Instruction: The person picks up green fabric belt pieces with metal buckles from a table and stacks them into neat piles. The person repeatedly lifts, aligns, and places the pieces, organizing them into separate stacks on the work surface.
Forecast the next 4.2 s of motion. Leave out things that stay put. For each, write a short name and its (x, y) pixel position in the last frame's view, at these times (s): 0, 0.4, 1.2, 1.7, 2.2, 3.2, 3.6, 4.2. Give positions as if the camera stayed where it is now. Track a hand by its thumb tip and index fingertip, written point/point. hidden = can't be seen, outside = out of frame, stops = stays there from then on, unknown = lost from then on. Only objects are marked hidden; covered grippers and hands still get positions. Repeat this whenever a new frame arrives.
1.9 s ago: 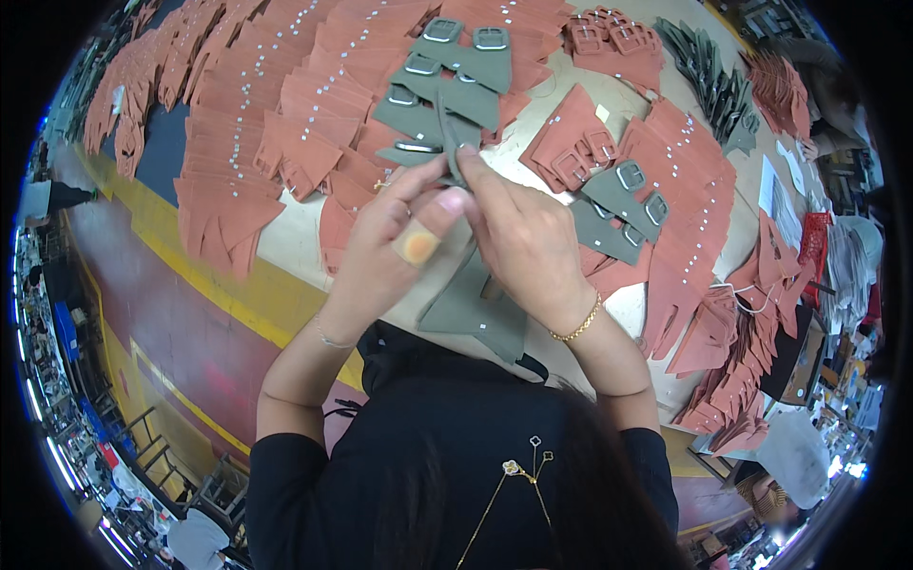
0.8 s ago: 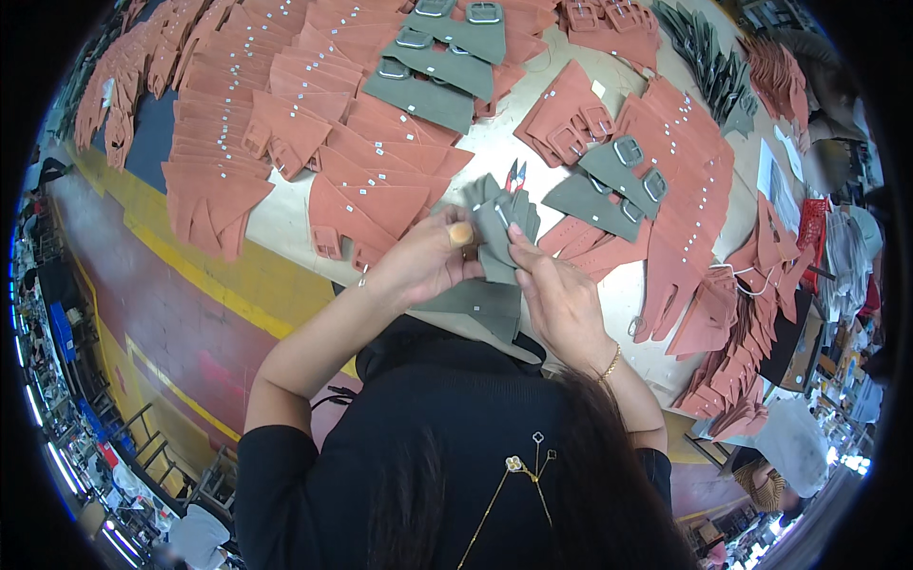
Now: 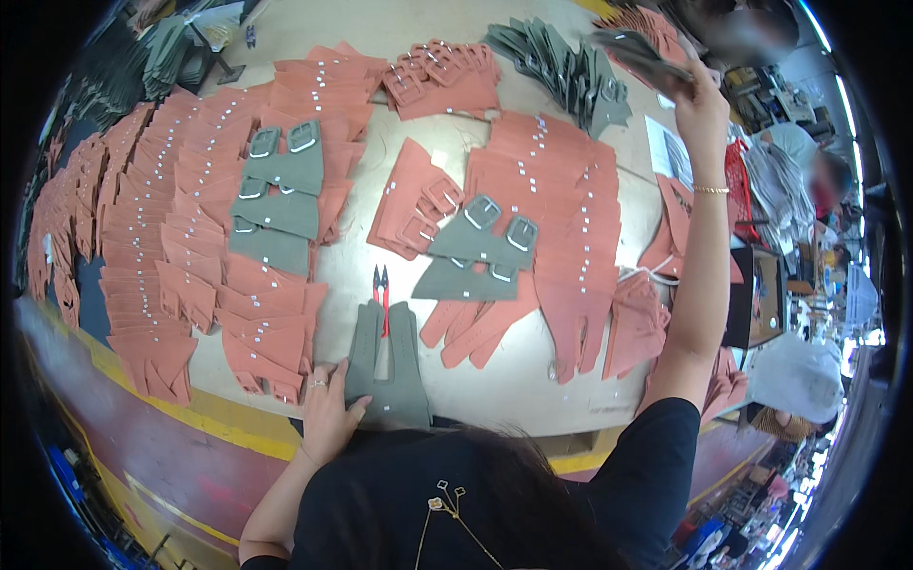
bunch of green belt pieces: (642, 60) (613, 115) (600, 89) (610, 116) (610, 116) (610, 116) (610, 116) hidden
green buckle piece: (485, 237) (485, 237) (485, 237) (465, 228) (247, 213) (315, 353) (388, 345) (633, 104)
green buckle piece: (268, 248) (268, 248) (268, 248) (268, 248) (268, 248) (314, 338) (383, 339) (633, 104)
green forked strap piece: (385, 370) (385, 370) (385, 370) (385, 370) (388, 374) (383, 377) (384, 359) (632, 110)
left hand: (365, 402)/(343, 360) (364, 403)/(343, 364) (368, 399)/(348, 364) (375, 394)/(356, 360) (378, 380)/(371, 359) (368, 373)/(381, 357) (364, 351)/(393, 358) (231, 296)/(244, 289)
right hand: (671, 89)/(669, 72) (622, 139)/(617, 123) (570, 124)/(595, 96) (490, 234)/(479, 211) (300, 229)/(276, 203) (389, 367)/(343, 359) (448, 372)/(424, 343) (646, 141)/(646, 113)

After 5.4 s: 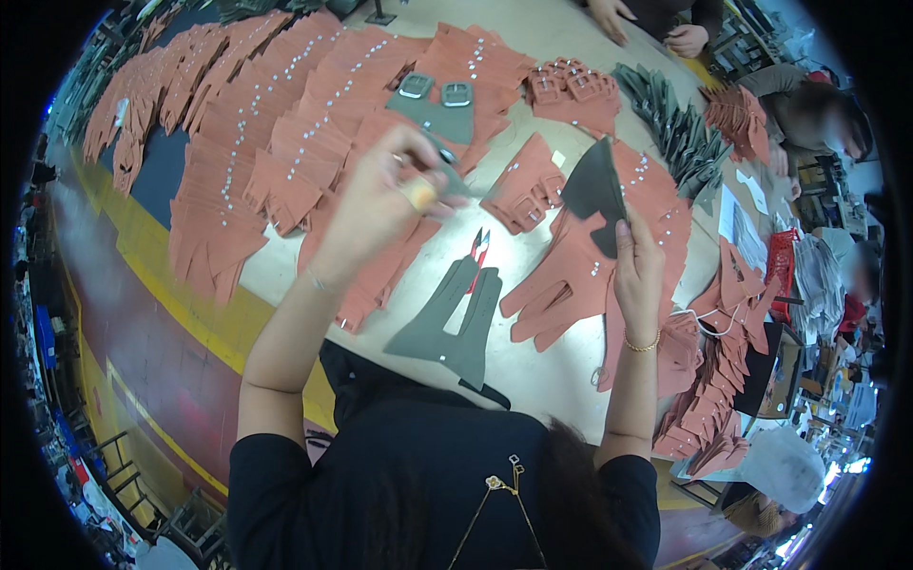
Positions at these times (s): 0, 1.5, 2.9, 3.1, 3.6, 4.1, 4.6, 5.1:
green buckle piece: (596, 192) (592, 256) (702, 181) hidden hidden hidden hidden hidden
green buckle piece: (445, 171) (582, 256) (702, 181) hidden hidden hidden hidden hidden
green forked strap piece: (451, 325) (585, 261) (699, 177) hidden hidden hidden hidden hidden
stack of green buckle pieces: hidden hidden (711, 474) (711, 474) (700, 458) (728, 483) (769, 471) (578, 356)
left hand: (440, 175)/(434, 165) (436, 304)/(440, 295) (490, 328)/(493, 310) (508, 336)/(514, 319) (523, 374)/(530, 367) (499, 336)/(502, 330) (521, 351)/(527, 346) (524, 285)/(554, 309)
right hand: (610, 230)/(608, 205) (624, 263)/(625, 245) (677, 175)/(683, 165) (740, 325)/(758, 291) (698, 450)/(687, 458) (725, 477)/(720, 489) (759, 491)/(767, 483) (622, 391)/(664, 332)

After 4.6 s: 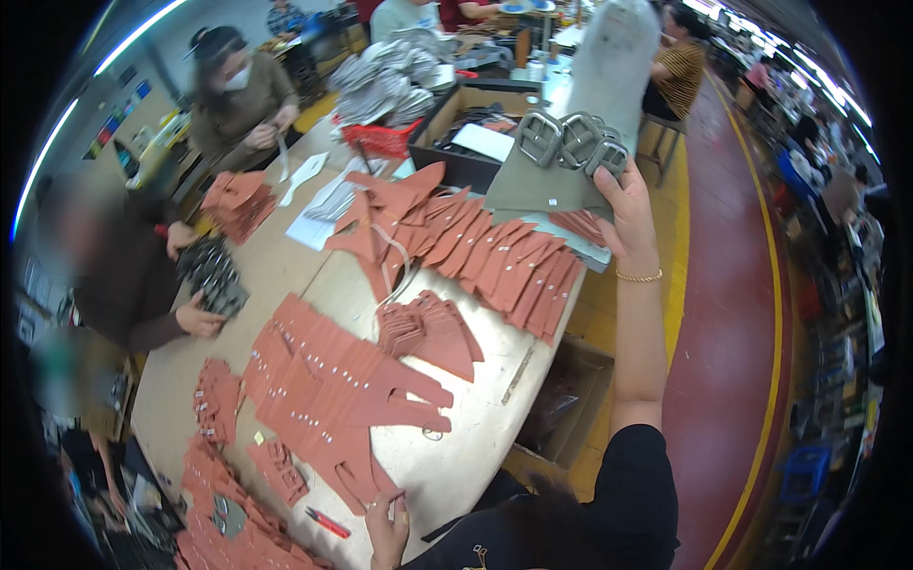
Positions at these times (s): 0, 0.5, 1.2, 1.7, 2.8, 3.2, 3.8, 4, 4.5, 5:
green buckle piece: (228, 516) (228, 516) (228, 516) (228, 516) (228, 516) (228, 516) (225, 518) (227, 548) (365, 540) (368, 522)
stack of green buckle pieces: (556, 168) (368, 495) (347, 556) outside (294, 545) (359, 554) (384, 553) (381, 550) (369, 549) (371, 527)
left hand: (401, 500)/(399, 493) (328, 509)/(355, 481) (328, 562)/(347, 532) (313, 565)/(322, 537) (300, 568)/(314, 529) (315, 566)/(339, 529) (346, 560)/(364, 536) (340, 558)/(362, 531) (332, 550)/(354, 522) (324, 539)/(357, 513)
right hand: (599, 168)/(596, 140) (369, 494)/(330, 433) (323, 529)/(304, 514) (316, 556)/(297, 540) (286, 547)/(267, 523) (312, 535)/(298, 517) (227, 511)/(224, 503) (234, 545)/(233, 533) (365, 528)/(360, 507) (361, 523)/(353, 498)

